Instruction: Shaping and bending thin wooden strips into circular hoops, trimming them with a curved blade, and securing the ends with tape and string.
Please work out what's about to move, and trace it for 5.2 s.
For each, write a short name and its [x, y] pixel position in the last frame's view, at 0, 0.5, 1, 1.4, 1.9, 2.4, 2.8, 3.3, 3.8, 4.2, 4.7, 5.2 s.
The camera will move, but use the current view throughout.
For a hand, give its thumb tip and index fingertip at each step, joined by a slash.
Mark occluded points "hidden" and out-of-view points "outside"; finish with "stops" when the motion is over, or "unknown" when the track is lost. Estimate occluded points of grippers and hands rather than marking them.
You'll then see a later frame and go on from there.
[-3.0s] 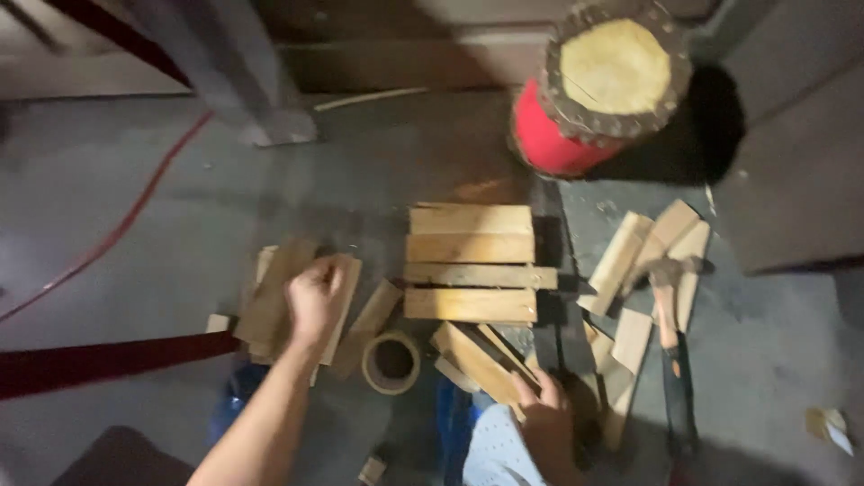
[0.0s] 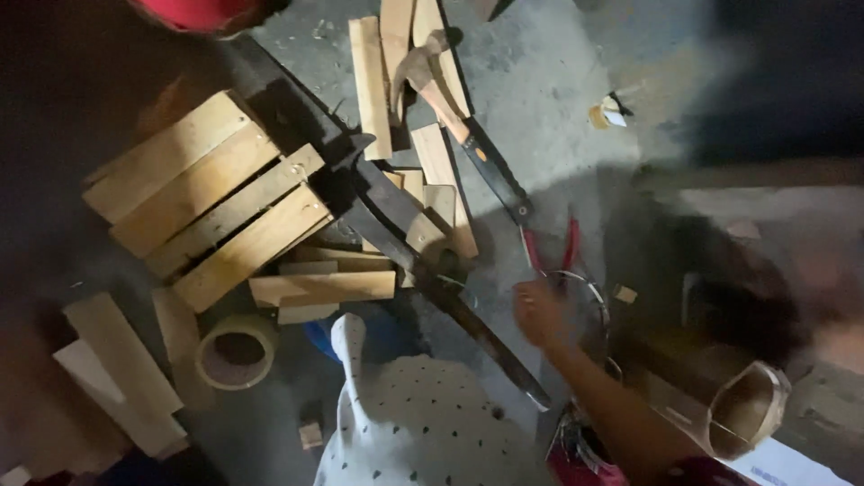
thin wooden strip hoop: [583, 324] [592, 382] [566, 264] [333, 183] [342, 205] [319, 222] [305, 209] [297, 196] outside outside [287, 164] [298, 199]
right hand: [520, 301]/[524, 311] [592, 352]/[596, 345] [567, 247]/[568, 232] [491, 165]/[429, 163] [465, 191]/[438, 186] [379, 193]/[379, 190] [360, 186]/[365, 175] [360, 176]/[358, 160] outside outside [361, 140]/[353, 121] [381, 170]/[369, 157]

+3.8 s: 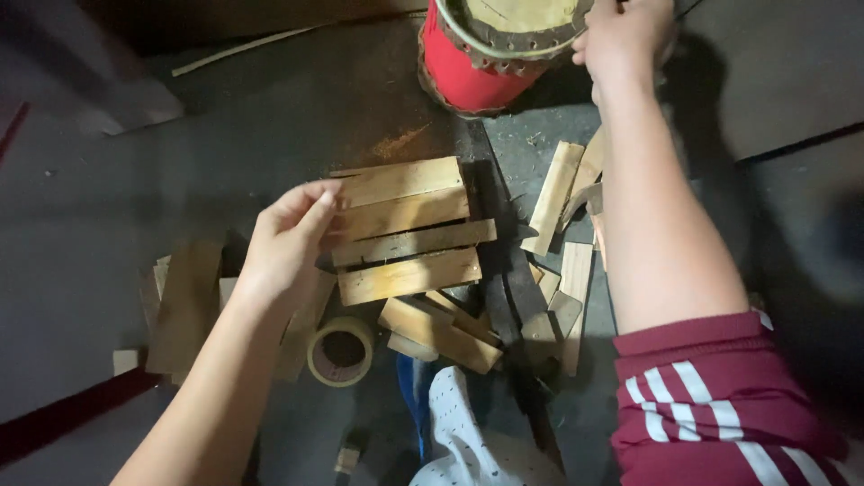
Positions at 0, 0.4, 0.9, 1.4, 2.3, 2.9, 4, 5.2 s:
thin wooden strip hoop: [516, 19] [519, 21] [423, 185] [430, 222] [487, 277] [480, 311] [500, 332] [410, 250]
curved blade with long handle: [524, 331] [524, 331] [524, 331] [524, 331] [524, 331] [524, 331] [524, 331] [525, 352]
left hand: [330, 194]/[342, 190] [310, 213]/[325, 211] [336, 215]/[343, 203] [356, 230]/[371, 213] [405, 240]/[413, 275] [447, 278]/[456, 289] [473, 344]/[494, 338] [368, 235]/[378, 238]
right hand: [613, 1]/[596, 13] [610, 2]/[600, 11] [495, 181]/[495, 163] [510, 216]/[500, 201] [547, 222]/[529, 204] [513, 279]/[499, 268] [534, 345]/[534, 334] [502, 268]/[510, 254]

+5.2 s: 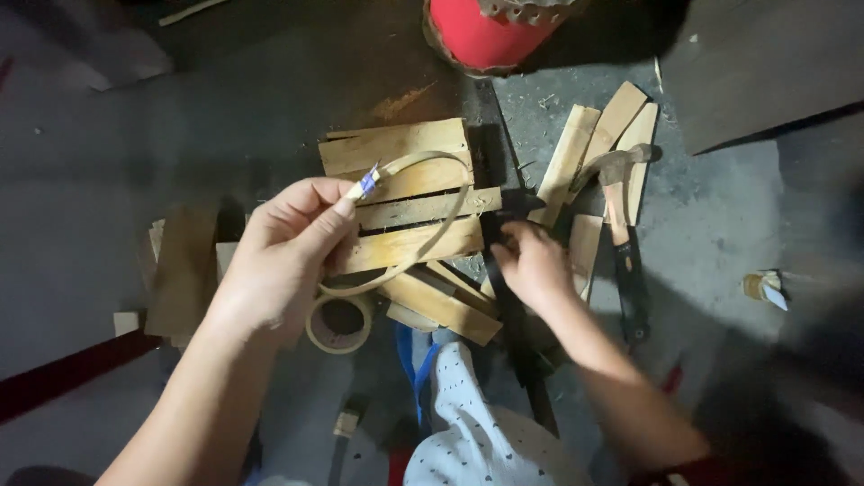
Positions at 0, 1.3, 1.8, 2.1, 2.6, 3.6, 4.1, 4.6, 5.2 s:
thin wooden strip hoop: [396, 223] [409, 207] [390, 201] [373, 204] [381, 206] [384, 218] [412, 226] [422, 231] [414, 234]
curved blade with long handle: [520, 331] [530, 283] [463, 286] [471, 278] [473, 277] [489, 267] [486, 264] [484, 263] [486, 270]
left hand: [352, 206]/[362, 209] [425, 266]/[454, 252] [445, 274]/[460, 263] [457, 272]/[475, 272] [461, 293]/[469, 259] [468, 315]/[466, 254] [478, 290]/[501, 287] [478, 288]/[495, 294] [472, 312]/[487, 257]
right hand: [500, 244]/[509, 230] [543, 371]/[505, 260] [488, 344]/[462, 233] [510, 341]/[455, 230] [506, 336]/[462, 232] [516, 314]/[458, 272] [524, 310]/[455, 243] [513, 316]/[456, 233] [507, 315]/[454, 261]

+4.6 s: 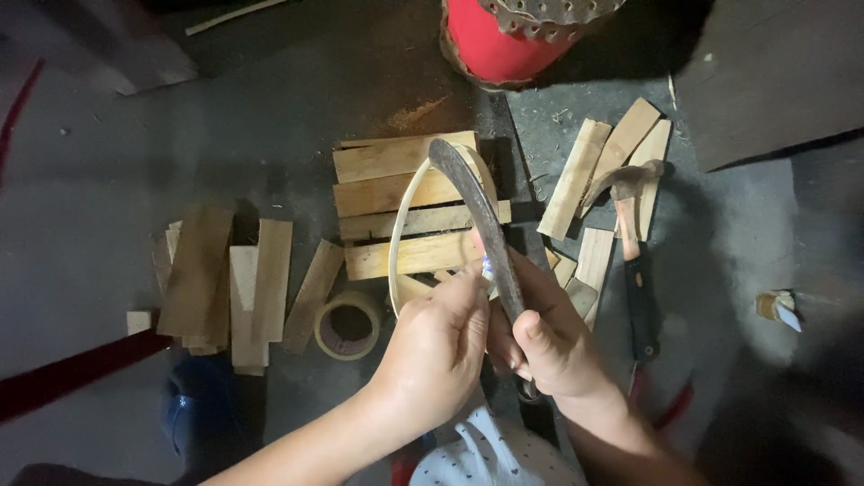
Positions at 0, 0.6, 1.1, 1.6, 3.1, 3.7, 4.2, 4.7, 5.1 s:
thin wooden strip hoop: [440, 236] [431, 239] [435, 241] [428, 234] [385, 205] [388, 208] [427, 233] [318, 264] [288, 274]
curved blade with long handle: [502, 270] [508, 282] [504, 270] [489, 268] [497, 278] [508, 272] [488, 271] [529, 252] [572, 288]
left hand: [494, 295]/[511, 302] [486, 319]/[503, 265] [486, 306]/[505, 313] [492, 317]/[510, 275] [472, 298]/[476, 257] [473, 296]/[479, 268] [475, 290]/[482, 307] [438, 284]/[454, 282] [141, 250]/[146, 230]
right hand: [530, 324]/[473, 239] [524, 323]/[470, 267] [532, 313]/[471, 268] [529, 319]/[467, 264] [534, 308]/[469, 263] [537, 303]/[472, 251] [535, 315]/[461, 300] [582, 297]/[564, 238] [558, 284]/[603, 255]

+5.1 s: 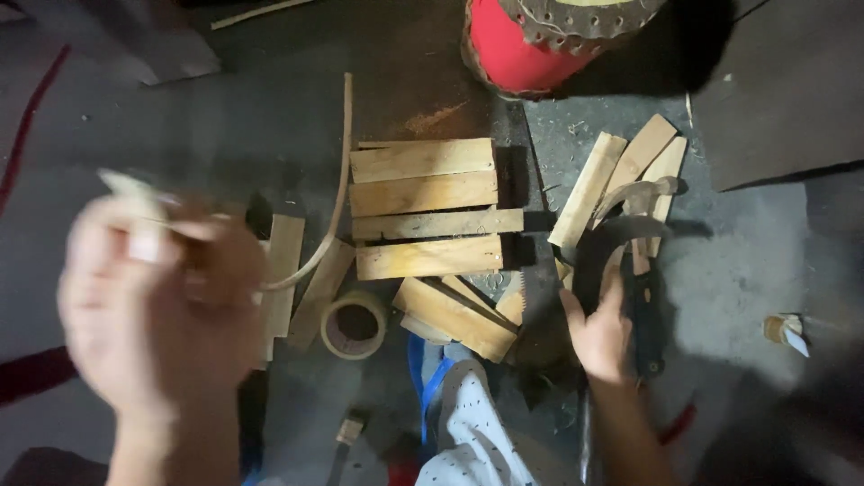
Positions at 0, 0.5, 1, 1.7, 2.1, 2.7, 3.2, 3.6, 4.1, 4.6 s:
thin wooden strip hoop: [311, 267] [335, 280] [441, 348] [543, 380] [508, 348] [488, 339] [494, 335] [490, 330] [477, 227] [507, 289]
curved blade with long handle: [591, 297] [590, 304] [592, 341] stops
left hand: [171, 235]/[176, 216] outside [207, 187]/[222, 202] [365, 221]/[392, 232] [436, 263]/[454, 278] [475, 320]/[495, 319] [485, 327]/[482, 340] [480, 312]/[480, 321] [398, 221]/[407, 226] [439, 264]/[449, 275]
right hand: [567, 294]/[614, 267] [570, 295]/[613, 273] [605, 281]/[606, 275] [760, 260]/[769, 228] [548, 291]/[525, 279] [502, 323]/[503, 320] [501, 323]/[495, 321] [490, 311]/[492, 303] [562, 197]/[552, 166] [513, 222]/[488, 205]

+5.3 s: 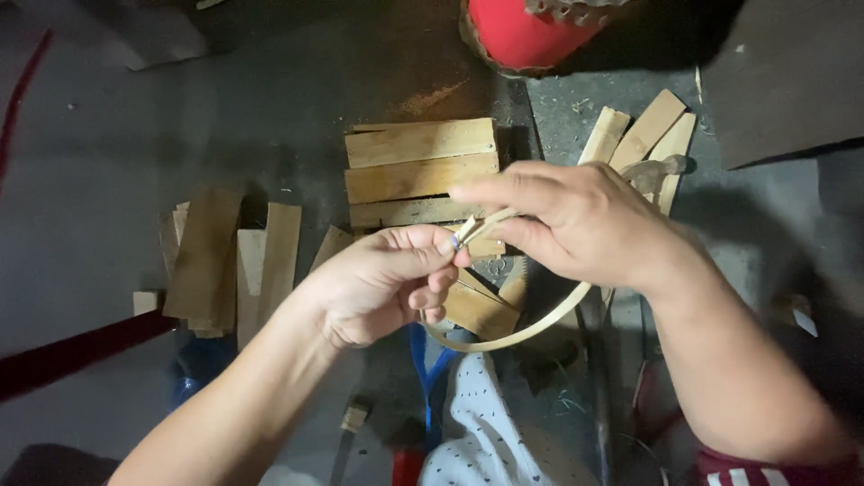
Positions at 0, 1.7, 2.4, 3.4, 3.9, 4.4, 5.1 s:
thin wooden strip hoop: [502, 281] [530, 192] [410, 195] [392, 226] [388, 216] [386, 212] [365, 206]
hand saw: [543, 277] [543, 277] [553, 244] [562, 281] stops
short strip with purple string: hidden hidden hidden hidden hidden [705, 397] [711, 335]
left hand: [455, 256]/[462, 266] [425, 160]/[449, 157] [304, 176]/[316, 169] [271, 221]/[293, 205] [264, 210]/[289, 197] [260, 207]/[284, 191] [242, 210]/[242, 219]

